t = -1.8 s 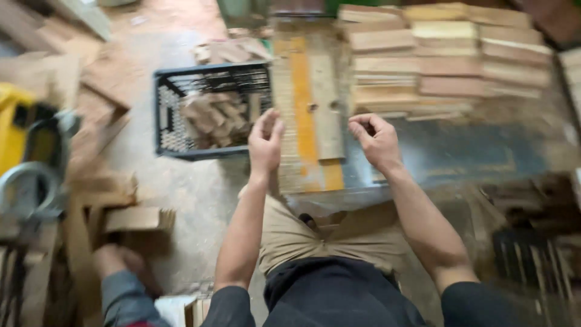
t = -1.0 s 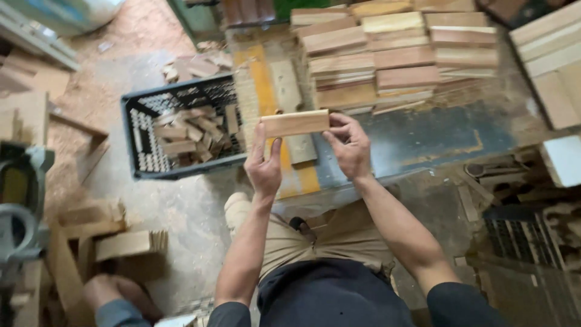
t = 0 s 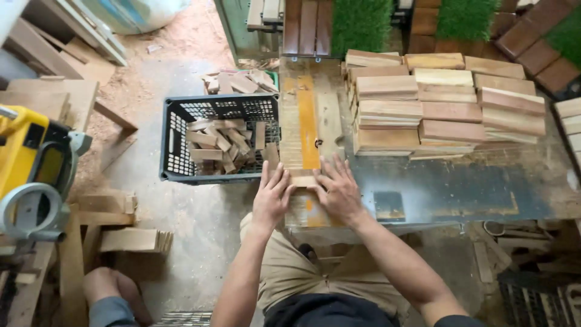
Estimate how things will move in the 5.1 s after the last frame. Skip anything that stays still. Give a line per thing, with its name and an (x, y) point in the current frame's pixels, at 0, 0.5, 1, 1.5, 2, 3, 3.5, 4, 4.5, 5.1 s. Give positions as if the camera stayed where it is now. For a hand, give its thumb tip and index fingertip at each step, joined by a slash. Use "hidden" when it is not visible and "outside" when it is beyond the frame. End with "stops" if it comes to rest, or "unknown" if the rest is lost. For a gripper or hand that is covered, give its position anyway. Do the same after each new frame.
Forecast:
light brown wooden slat: (302, 179) (303, 172) (303, 165) (301, 146) (301, 137) (299, 104) (295, 143) (291, 186) (301, 166) (301, 142)
left hand: (295, 187)/(288, 173) (298, 181)/(288, 164) (295, 170)/(289, 155) (298, 155)/(288, 139) (298, 146)/(288, 131) (293, 109)/(288, 99) (303, 139)/(282, 122) (281, 190)/(265, 174) (300, 175)/(293, 161) (300, 151)/(292, 138)
right hand: (311, 187)/(313, 172) (312, 180)/(312, 162) (313, 172)/(313, 156) (309, 154)/(311, 139) (305, 146)/(311, 130) (304, 110)/(308, 95) (299, 172)/(313, 140) (306, 194)/(309, 181) (305, 174)/(308, 161) (304, 150)/(306, 137)

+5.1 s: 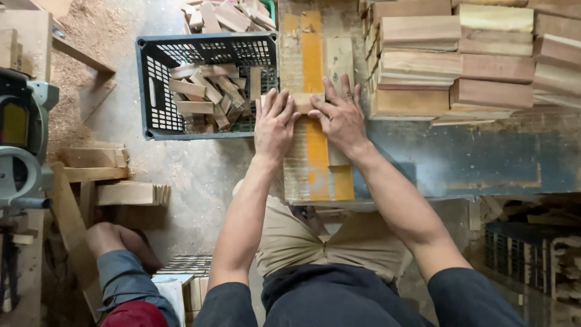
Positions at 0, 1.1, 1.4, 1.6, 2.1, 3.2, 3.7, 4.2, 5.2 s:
light brown wooden slat: (304, 103) (299, 37) (298, 75) (277, 117) (188, 110) hidden hidden hidden hidden
pale streaked wooden slat: (421, 63) (421, 63) (421, 63) (421, 63) (421, 63) (421, 63) (421, 63) (420, 60) (297, 141)
left hand: (303, 114)/(294, 97) (293, 50)/(288, 33) (294, 91)/(285, 86) (251, 110)/(257, 120) (145, 123)/(124, 119) (385, 132)/(383, 126) (393, 99)/(390, 88) (418, 71)/(401, 35) (273, 138)/(270, 148)
right hand: (308, 114)/(311, 97) (305, 45)/(307, 31) (308, 84)/(303, 71) (297, 118)/(290, 101) (243, 93)/(254, 63) outside outside (442, 77)/(470, 42) (326, 140)/(324, 129)

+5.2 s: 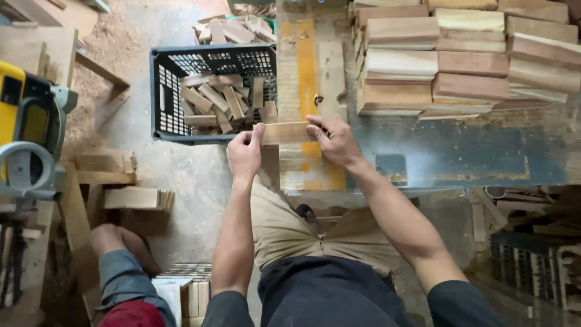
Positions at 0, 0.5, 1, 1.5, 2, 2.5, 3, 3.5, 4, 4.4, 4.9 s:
pale streaked wooden slat: (286, 133) (287, 142) (293, 140) (297, 103) (297, 84) (293, 64) (286, 139) (298, 135) (299, 101) (299, 83) (293, 70)
left hand: (262, 127)/(261, 137) (259, 146)/(260, 137) (281, 142)/(280, 131) (293, 108)/(283, 96) (293, 92)/(283, 78) (284, 82)/(283, 76) (265, 134)/(250, 129) (291, 144)/(285, 131) (293, 106)/(285, 93) (293, 88)/(285, 75) (286, 80)/(278, 68)
right hand: (309, 126)/(307, 116) (311, 147)/(308, 140) (301, 148)/(308, 133) (300, 108)/(306, 94) (302, 92)/(305, 77) (303, 98)/(307, 72) (300, 157)/(298, 134) (302, 145)/(303, 129) (302, 106)/(304, 91) (303, 88)/(303, 74) (301, 76)/(300, 61)

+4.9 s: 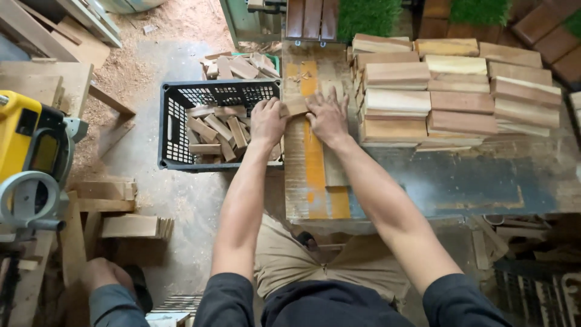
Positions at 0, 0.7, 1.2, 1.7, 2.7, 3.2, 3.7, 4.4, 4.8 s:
pale streaked wooden slat: (295, 107) (276, 169) hidden hidden (229, 120) stops
orange-brown wooden slat: (395, 130) (395, 130) (395, 130) (395, 130) (296, 175) (304, 152) (304, 138) (304, 126) (303, 100)
left hand: (290, 118)/(283, 107) (246, 184)/(245, 174) (251, 165)/(242, 156) (389, 155)/(369, 125) (283, 171)/(267, 167) (297, 161)/(295, 148) (297, 147)/(296, 135) (292, 134)/(295, 123) (295, 112)/(290, 94)
right hand: (305, 116)/(303, 102) (290, 169)/(289, 162) (308, 168)/(306, 153) (406, 154)/(429, 139) (306, 185)/(314, 168) (307, 160)/(313, 145) (306, 148)/(312, 131) (307, 133)/(310, 118) (307, 108)/(311, 93)

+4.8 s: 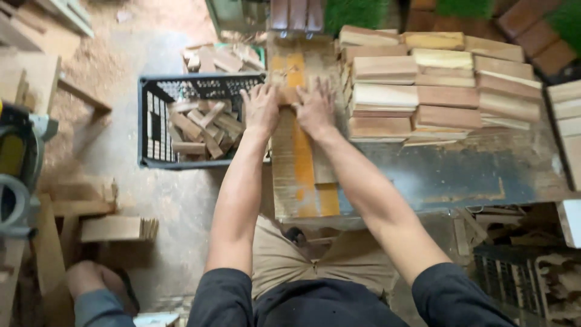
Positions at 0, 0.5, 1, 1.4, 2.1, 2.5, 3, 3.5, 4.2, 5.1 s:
orange-brown wooden slat: (288, 95) (280, 160) (284, 183) (291, 161) (289, 124) (287, 105) (269, 152) (251, 194) hidden hidden
pinkish-brown wooden slat: (380, 126) (380, 126) (380, 126) (380, 126) (380, 126) (380, 126) (380, 126) (380, 126) (380, 126) (301, 166)
left hand: (280, 108)/(274, 88) (288, 154)/(276, 147) (267, 181)/(251, 169) (289, 170)/(282, 157) (287, 134)/(279, 119) (283, 114)/(276, 100) (241, 154)/(245, 150) (234, 211)/(225, 193) (277, 156)/(268, 144) (281, 170)/(271, 161)
right hand: (292, 104)/(296, 88) (279, 183)/(291, 147) (294, 194)/(301, 176) (295, 169)/(299, 158) (292, 132)/(297, 118) (291, 112)/(293, 103) (292, 151)/(288, 130) (271, 175)/(271, 170) (356, 165)/(360, 152) (322, 175)/(330, 155)

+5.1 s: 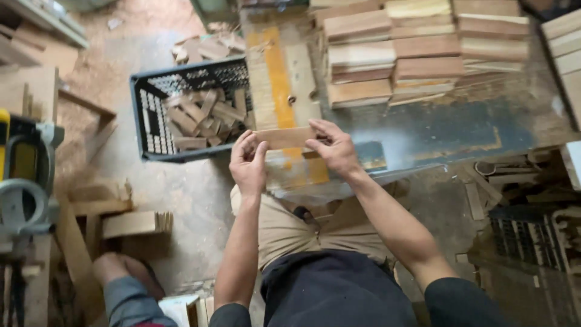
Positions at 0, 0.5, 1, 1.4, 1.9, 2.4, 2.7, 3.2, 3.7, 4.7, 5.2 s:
pinkish-brown wooden slat: (285, 138) (273, 143) (272, 118) (271, 101) (269, 78) (270, 87) (263, 143) (279, 149) (275, 117) (269, 72) (240, 114)
left hand: (265, 143)/(254, 136) (272, 155)/(255, 141) (267, 126)/(257, 114) (263, 110)/(255, 98) (257, 83)/(255, 77) (282, 102)/(267, 94) (248, 139)/(233, 131) (276, 159)/(268, 145) (275, 126)/(265, 112) (266, 81)/(258, 68) (210, 111)/(217, 120)
right hand: (305, 143)/(311, 122) (282, 151)/(286, 137) (277, 123)/(281, 113) (276, 108)/(277, 94) (275, 84)/(274, 73) (274, 135)/(283, 106) (275, 158)/(277, 135) (282, 157)/(284, 143) (279, 124)/(280, 110) (275, 76)/(271, 65) (260, 110)/(257, 94)

